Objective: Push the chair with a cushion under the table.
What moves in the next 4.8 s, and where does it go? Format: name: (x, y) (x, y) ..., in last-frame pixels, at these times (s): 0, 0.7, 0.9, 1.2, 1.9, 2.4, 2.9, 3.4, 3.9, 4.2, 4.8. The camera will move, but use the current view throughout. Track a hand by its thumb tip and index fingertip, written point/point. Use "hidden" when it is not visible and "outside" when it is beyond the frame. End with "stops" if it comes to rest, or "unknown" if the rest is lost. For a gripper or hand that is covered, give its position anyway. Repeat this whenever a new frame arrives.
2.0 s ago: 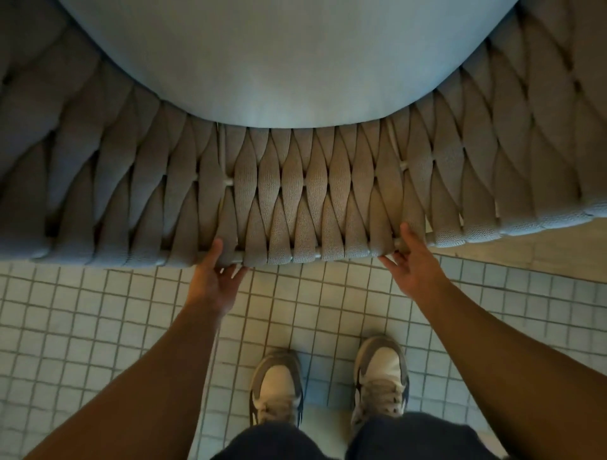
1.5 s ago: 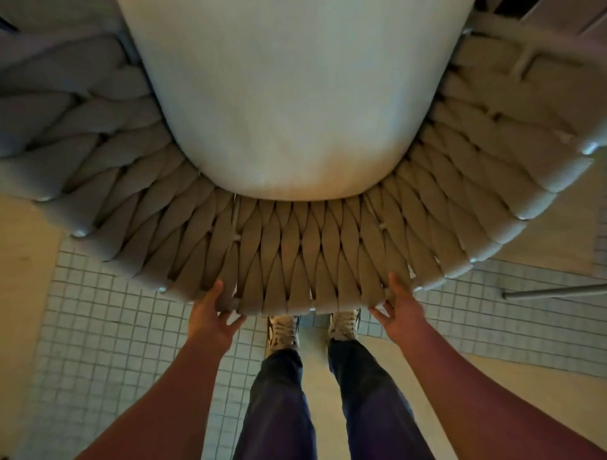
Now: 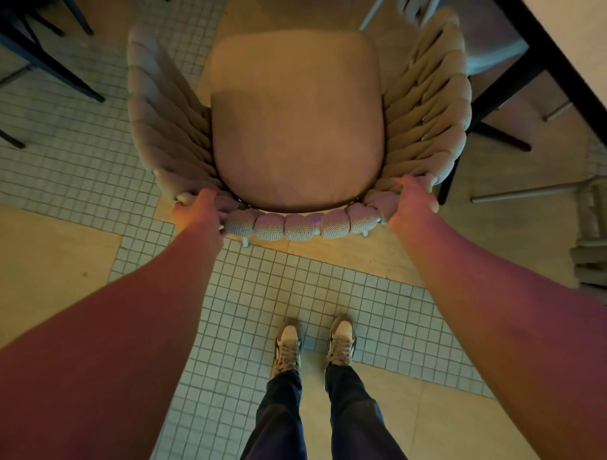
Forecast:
woven chair with seat cushion: (299, 156) (300, 144) (305, 138) (304, 144) (304, 169) (313, 182) (328, 192) (346, 201) (338, 199) (334, 180) (343, 175)
left hand: (213, 193)/(200, 195) (172, 144)/(149, 158) (167, 128)/(141, 135) (158, 111)/(130, 96) (165, 103)/(145, 89) (193, 78)/(179, 63) (251, 58)/(241, 39) (296, 55)/(292, 29) (310, 45)/(316, 3) (304, 21)/outside (321, 11)/outside
right hand: (397, 178)/(404, 183) (432, 137)/(471, 111) (446, 106)/(476, 65) (444, 81)/(462, 30) (459, 138)/(487, 93) (465, 204)/(508, 166) (471, 257)/(526, 232) (471, 287)/(538, 278) (454, 290)/(517, 290) (446, 262)/(504, 260) (459, 249)/(516, 248)

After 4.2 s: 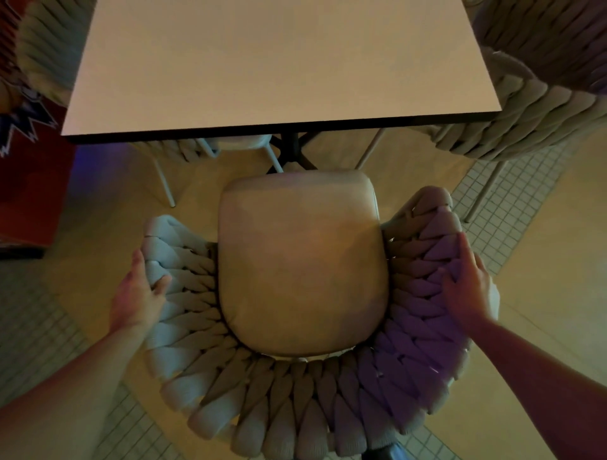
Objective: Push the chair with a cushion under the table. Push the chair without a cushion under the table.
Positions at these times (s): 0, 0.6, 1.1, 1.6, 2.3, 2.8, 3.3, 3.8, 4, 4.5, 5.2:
woven chair with seat cushion: (306, 304) (302, 290) (301, 292) (302, 292) (302, 292) (480, 134) stops
left hand: (169, 277)/(136, 253) (169, 256)/(136, 232) (169, 257)/(136, 232) (169, 256)/(138, 231) (178, 247)/(145, 225) (342, 261)/(319, 242) outside outside outside outside outside/(586, 3)
right hand: (442, 272)/(462, 234) (434, 255)/(454, 219) (436, 256)/(454, 219) (437, 259)/(456, 221) (432, 260)/(460, 229) (531, 304)/(534, 292) outside outside outside outside outside

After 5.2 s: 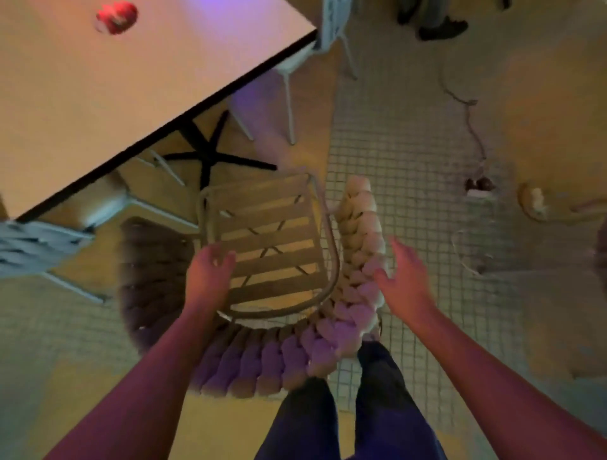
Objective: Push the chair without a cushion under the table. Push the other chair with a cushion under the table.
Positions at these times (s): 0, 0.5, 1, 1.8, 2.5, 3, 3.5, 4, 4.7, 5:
woven chair with bare slatted seat: (266, 285) (275, 279) (274, 269) (270, 237) (269, 232) (267, 232) (320, 3) stops
left hand: (232, 252)/(223, 249) (139, 280)/(116, 272) (143, 279)/(133, 283) (157, 277)/(146, 287) (155, 272)/(142, 282) (161, 263)/(141, 274) (281, 191)/(263, 188) (394, 51)/(367, 56) outside outside
right hand: (377, 265)/(391, 234) (366, 256)/(378, 216) (370, 231)/(374, 192) (350, 161)/(342, 125) (345, 154)/(337, 119) (340, 166)/(349, 137) (368, 148)/(375, 132) (468, 23)/(463, 16) outside outside

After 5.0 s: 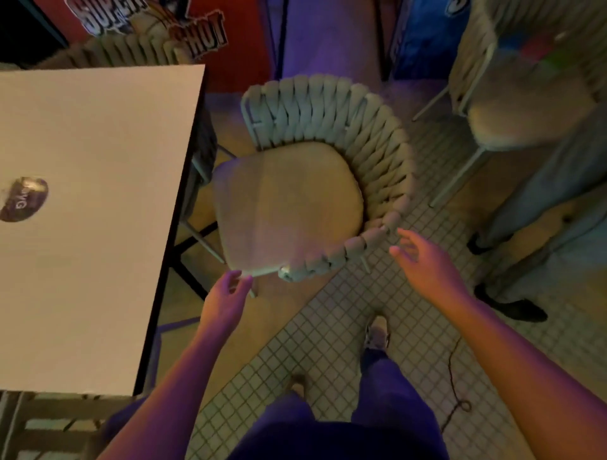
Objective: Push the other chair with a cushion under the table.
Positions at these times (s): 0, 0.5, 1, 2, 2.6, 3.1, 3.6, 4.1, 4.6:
woven chair with seat cushion: (308, 190) (308, 190) (308, 190) (321, 189) (324, 219) (307, 232) (299, 231) stops
left hand: (251, 275)/(245, 274) (267, 232)/(260, 237) (259, 223)/(255, 232) (353, 240)/(339, 269) (325, 300)/(308, 327) (300, 317)/(279, 346) (291, 314)/(269, 340) (290, 318)/(267, 345) (291, 319)/(271, 346)
right hand: (391, 245)/(396, 228) (363, 151)/(361, 139) (310, 117)/(299, 99) (329, 91)/(304, 77) (353, 126)/(330, 106) (333, 135)/(310, 115) stops

